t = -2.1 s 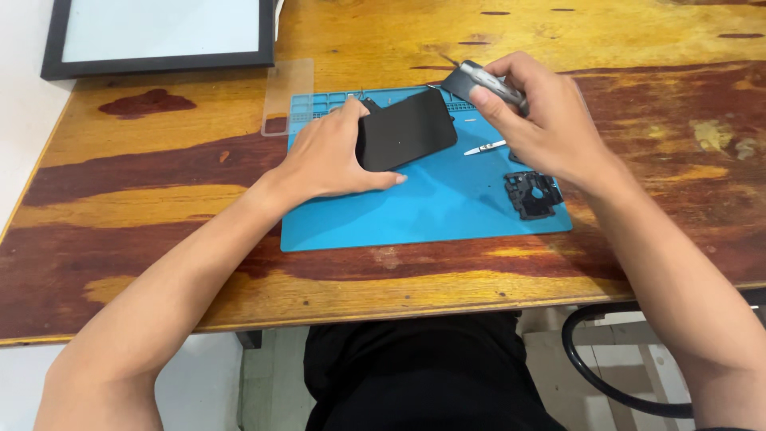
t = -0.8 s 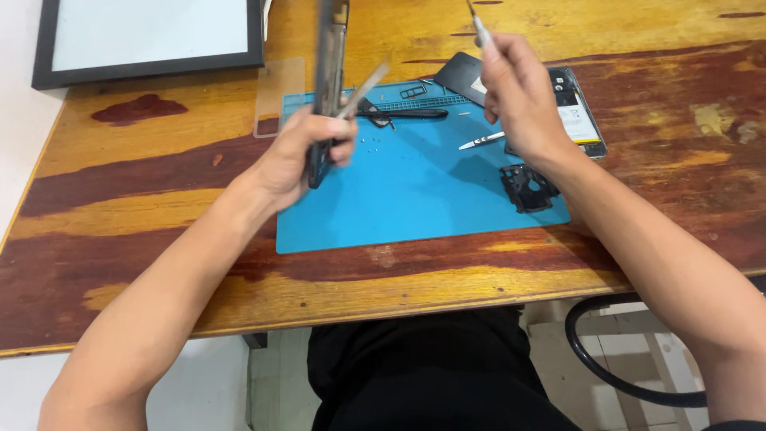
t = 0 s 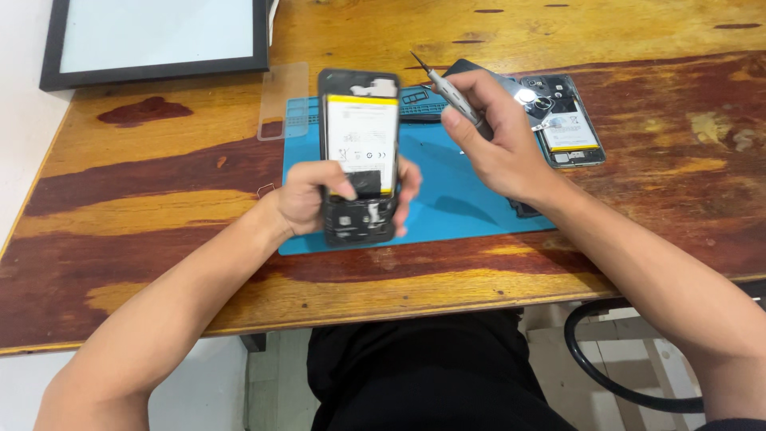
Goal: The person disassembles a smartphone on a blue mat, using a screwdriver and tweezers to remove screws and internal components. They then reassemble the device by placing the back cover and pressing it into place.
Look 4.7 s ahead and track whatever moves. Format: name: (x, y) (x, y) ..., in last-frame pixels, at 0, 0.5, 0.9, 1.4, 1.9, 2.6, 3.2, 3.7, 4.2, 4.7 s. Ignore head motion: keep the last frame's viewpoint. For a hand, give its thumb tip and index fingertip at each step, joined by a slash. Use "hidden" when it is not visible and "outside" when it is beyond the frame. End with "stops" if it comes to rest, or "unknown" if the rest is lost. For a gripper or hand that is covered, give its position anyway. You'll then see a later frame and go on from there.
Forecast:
black smartphone with exposed battery: (360, 158) (307, 112) (353, 136) (346, 127) (318, 146) (362, 217) (373, 216) (361, 232) stops
silver precision screwdriver: hidden hidden hidden hidden (460, 129) (536, 98) (499, 116) (466, 172) stops
black cleaning brush: (416, 119) (416, 119) (416, 119) (416, 119) (416, 119) (416, 119) (416, 119) (390, 139) (441, 76) (444, 108)
small black and silver speaker module: (373, 116) (373, 116) (373, 116) (373, 116) (373, 116) (373, 116) (373, 116) (374, 131) (364, 125) (363, 124)
left hand: (345, 189)/(411, 180) (317, 103)/(340, 74) (336, 162)/(334, 116) (340, 165)/(330, 123) (328, 160)/(348, 142) (391, 207)/(396, 183) (412, 209)/(419, 178) (358, 139)/(359, 122) (354, 135)/(358, 111) (362, 126)/(355, 116)
right hand: (444, 115)/(438, 94) (443, 112)/(440, 100) (433, 156)/(413, 106) (428, 160)/(402, 96) (439, 131)/(451, 135) (508, 113)/(519, 104) (501, 115)/(515, 105) (439, 146)/(435, 124) (494, 92)/(496, 86) (491, 119)/(491, 111)

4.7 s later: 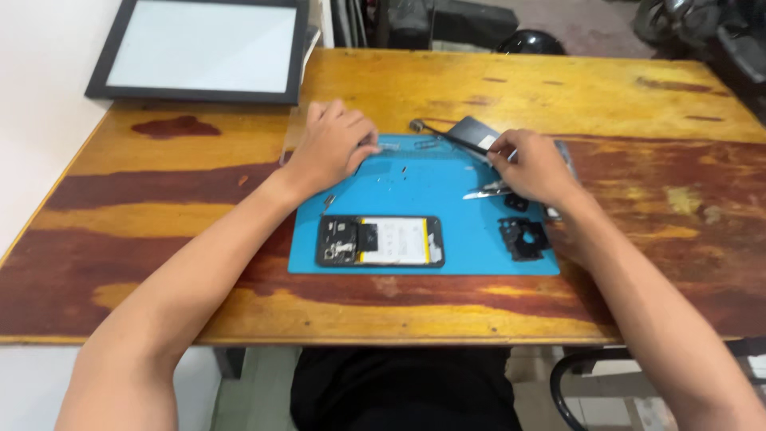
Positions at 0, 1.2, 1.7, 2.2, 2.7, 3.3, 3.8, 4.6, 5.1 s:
small black and silver speaker module: (381, 147) (472, 143) (443, 155) (432, 169) (431, 189) (429, 172) (412, 164) (396, 181) (391, 177)
left hand: (379, 149)/(374, 140) (375, 142)/(360, 147) (382, 155)/(361, 160) (383, 158)/(363, 159) (385, 158)/(365, 161) (383, 158)/(364, 161) (384, 156)/(364, 160) (379, 147)/(369, 153) (379, 149)/(367, 155)
right hand: (493, 156)/(493, 150) (484, 154)/(483, 141) (455, 164)/(444, 142) (447, 183)/(434, 169) (450, 201)/(434, 187) (445, 183)/(436, 172) (429, 180)/(419, 167) (419, 194)/(404, 183) (411, 189)/(398, 181)

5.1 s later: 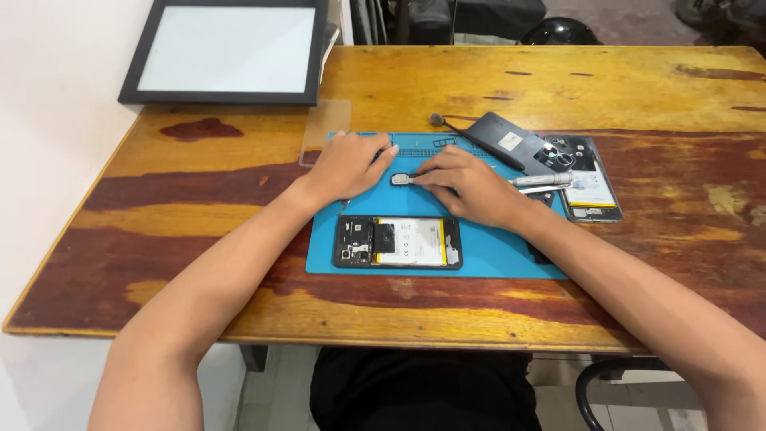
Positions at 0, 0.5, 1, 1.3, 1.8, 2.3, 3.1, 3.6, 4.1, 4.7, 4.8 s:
black smartphone with exposed battery: (399, 242) (399, 242) (399, 242) (399, 242) (399, 242) (399, 242) (399, 242) (399, 242) (399, 242) (399, 220) (399, 201)
black cleaning brush: (476, 141) (476, 141) (476, 141) (476, 141) (476, 141) (478, 141) (446, 211) (458, 206) (453, 210) (483, 175) (481, 171)
small black and silver speaker module: (407, 178) (433, 137) (450, 149) (450, 136) (447, 159) stops
left hand: (395, 151)/(384, 157) (393, 149)/(385, 157) (398, 155)/(383, 162) (398, 155)/(383, 162) (398, 155)/(382, 162) (398, 156)/(382, 162) (398, 157)/(382, 160) (396, 157)/(380, 159) (401, 176)/(376, 167) (397, 248)/(398, 195) (400, 227)/(398, 177)
right hand: (428, 191)/(414, 182) (452, 150)/(444, 136) (467, 136)/(458, 131) (469, 135)/(460, 129) (470, 157)/(455, 147) (493, 152)/(499, 144) (459, 211)/(489, 216) (471, 204)/(497, 210) (470, 213)/(494, 217) (488, 169)/(504, 180) (492, 165)/(502, 176)

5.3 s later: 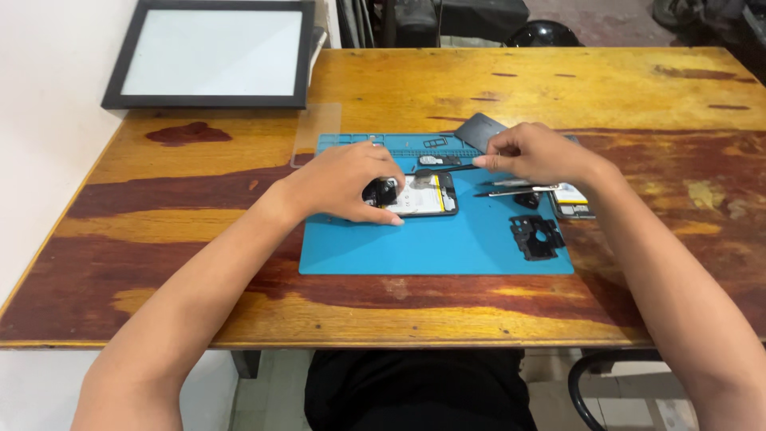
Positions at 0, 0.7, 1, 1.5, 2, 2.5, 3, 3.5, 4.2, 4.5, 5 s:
black cleaning brush: (464, 168) (443, 184) (453, 182) (457, 181) (455, 178) (468, 195) (467, 194) (453, 183) (439, 198) (447, 197) (461, 185)
left hand: (397, 225)/(396, 191) (387, 226)/(380, 195) (384, 213)/(362, 195) (373, 198)/(359, 194) (375, 202)/(359, 191) (387, 214)/(355, 192) (388, 208)/(356, 192) (398, 220)/(358, 189) (392, 206)/(358, 188) (389, 196)/(358, 187) (382, 187)/(358, 186)
right hand: (480, 167)/(495, 175) (458, 189)/(472, 194) (466, 182)/(487, 189) (473, 185)/(494, 192) (469, 185)/(490, 192) (481, 198)/(500, 203) (486, 192)/(501, 198) (468, 186)/(494, 191) (451, 197)/(460, 195) (463, 201)/(477, 199) (472, 192)/(500, 185)

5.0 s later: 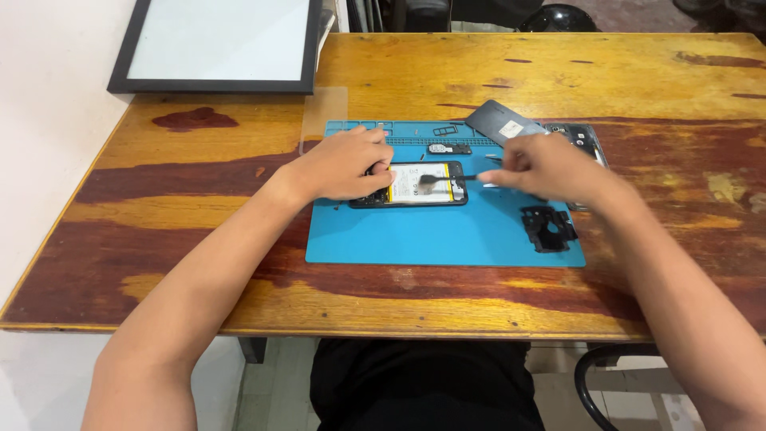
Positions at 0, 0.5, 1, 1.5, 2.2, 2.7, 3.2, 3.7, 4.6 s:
black smartphone with exposed battery: (409, 184) (409, 184) (410, 185) (405, 197) (407, 208) stops
silver precision screwdriver: (494, 158) (494, 158) (494, 158) (494, 158) (546, 156) (586, 111) (520, 141) (578, 94) (490, 146)
black cleaning brush: (469, 177) (464, 180) (494, 180) (507, 153) (518, 155) (535, 122) (508, 131) (532, 125) (590, 171)
left hand: (389, 176)/(365, 176) (396, 187)/(364, 176) (393, 215)/(363, 177) (385, 227)/(388, 176) (404, 241)/(406, 184) (404, 240)/(403, 186) (405, 240)/(403, 186) (406, 239)/(405, 185) (419, 240)/(412, 182)
right hand: (481, 184)/(509, 178) (474, 189)/(520, 189) (511, 185)/(554, 181) (523, 156)/(550, 152) (551, 165)/(553, 149) (567, 125)/(566, 108) (518, 137)/(526, 142) (588, 69)/(601, 90) (484, 142)/(495, 143)

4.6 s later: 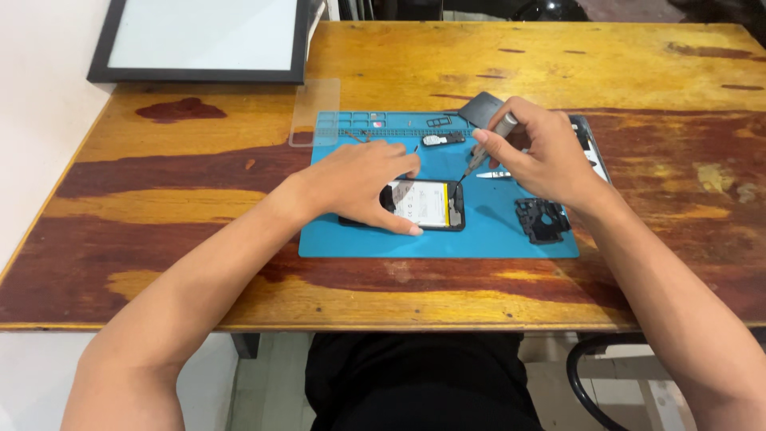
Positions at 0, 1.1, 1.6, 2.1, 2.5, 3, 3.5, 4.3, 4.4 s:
black smartphone with exposed battery: (406, 204) (406, 206) (408, 207) (415, 208) (417, 202) (411, 204) (398, 156) (404, 148) (418, 164)
silver precision screwdriver: (491, 141) (489, 146) (490, 146) (494, 148) (499, 147) (522, 117) (506, 129) (517, 112) (528, 101)
left hand: (414, 236)/(406, 177) (413, 238)/(405, 181) (415, 238)/(408, 182) (427, 248)/(441, 154) (463, 230)/(468, 148) (421, 235)/(421, 194) (402, 127)/(390, 135) (406, 122)/(396, 130) (425, 147)/(409, 148)
right hand: (479, 136)/(489, 137) (475, 142)/(487, 130) (472, 163)/(475, 128) (476, 166)/(472, 130) (485, 167)/(463, 119) (502, 114)/(496, 115) (485, 138)/(482, 126) (491, 110)/(493, 115) (503, 94)/(507, 102)

